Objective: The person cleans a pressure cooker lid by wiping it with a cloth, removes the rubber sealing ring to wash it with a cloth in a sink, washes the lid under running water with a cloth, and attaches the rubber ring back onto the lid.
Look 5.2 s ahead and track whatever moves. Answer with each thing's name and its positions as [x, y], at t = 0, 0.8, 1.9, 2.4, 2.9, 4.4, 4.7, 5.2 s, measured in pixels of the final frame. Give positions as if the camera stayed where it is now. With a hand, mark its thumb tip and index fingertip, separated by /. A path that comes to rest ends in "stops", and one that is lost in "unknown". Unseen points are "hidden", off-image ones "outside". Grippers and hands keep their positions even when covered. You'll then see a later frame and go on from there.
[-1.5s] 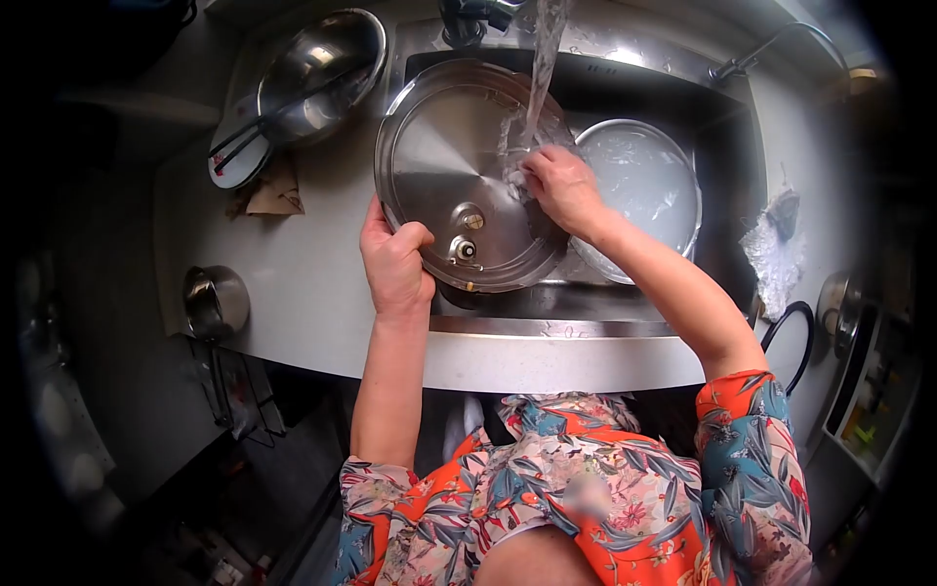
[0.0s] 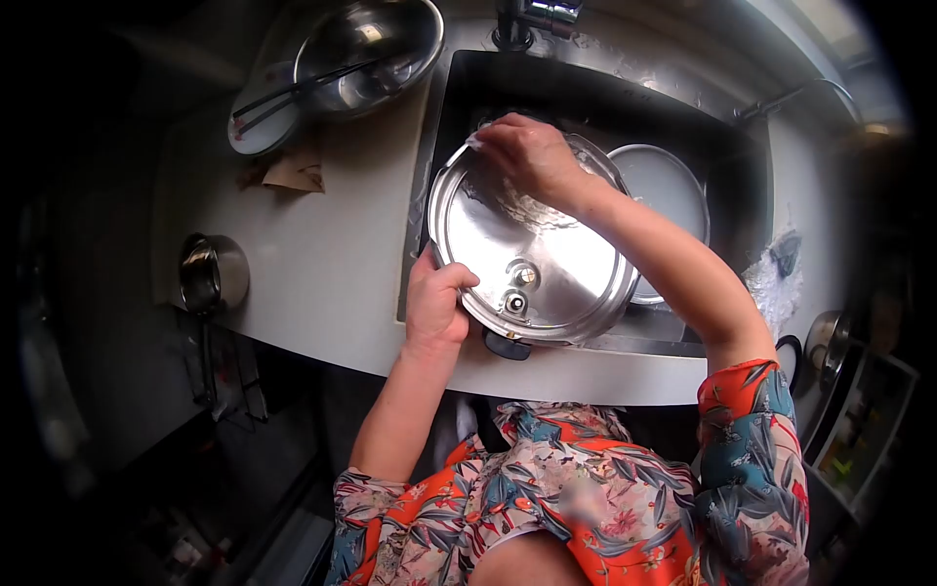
steel pressure cooker lid: [534, 239] [527, 230] [542, 228] [547, 253] [535, 287] [541, 250] [537, 253] [546, 258]
small white cleaning cloth: [480, 146] [499, 152] [482, 183] [508, 213] [552, 242] hidden hidden hidden
left hand: [473, 277]/[468, 222] [471, 277]/[463, 226] [460, 273]/[463, 228] [462, 283]/[478, 233] [465, 225]/[487, 217] [490, 295]/[489, 239] [484, 297]/[484, 238] [488, 303]/[493, 243]
right hand: [488, 149]/[481, 137] [508, 151]/[501, 148] [450, 228]/[442, 225] [539, 223]/[533, 213] [603, 211]/[601, 230] [534, 151]/[539, 143] [501, 153]/[503, 147] [479, 205]/[469, 193]

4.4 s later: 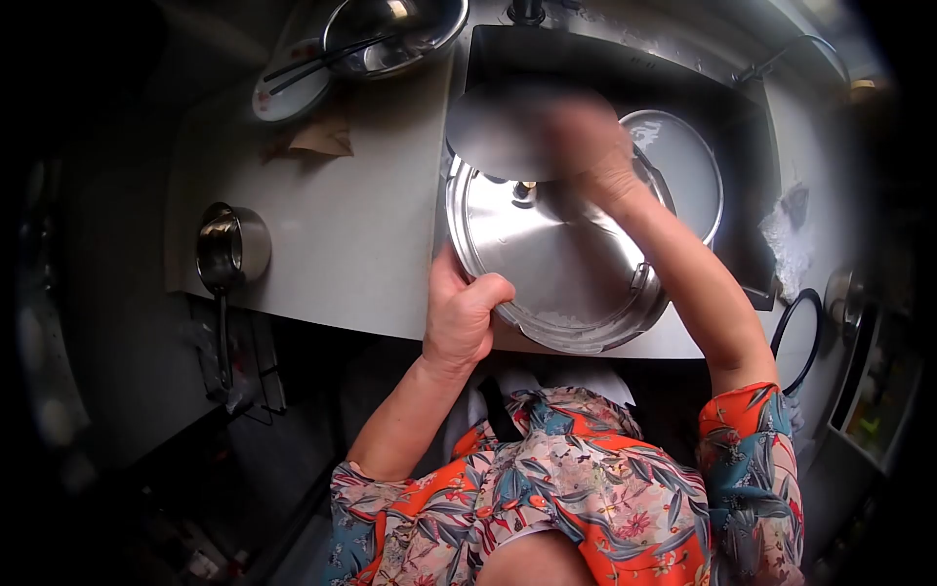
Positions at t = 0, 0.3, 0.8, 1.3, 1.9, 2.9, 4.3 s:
steel pressure cooker lid: [561, 234] [557, 238] [566, 242] [567, 244] [570, 251] [570, 256] [554, 221]
left hand: [506, 283]/[504, 222] [500, 286]/[499, 220] [504, 291]/[508, 226] [504, 294]/[509, 234] [504, 299]/[508, 239] [504, 291]/[509, 235] [523, 140]/[536, 166]
right hand: [550, 124]/[555, 116] [515, 126]/[517, 119] [492, 184]/[480, 171] [549, 141]/[555, 143] [551, 151]/[558, 143] [612, 208]/[598, 188] [578, 265]/[570, 247]

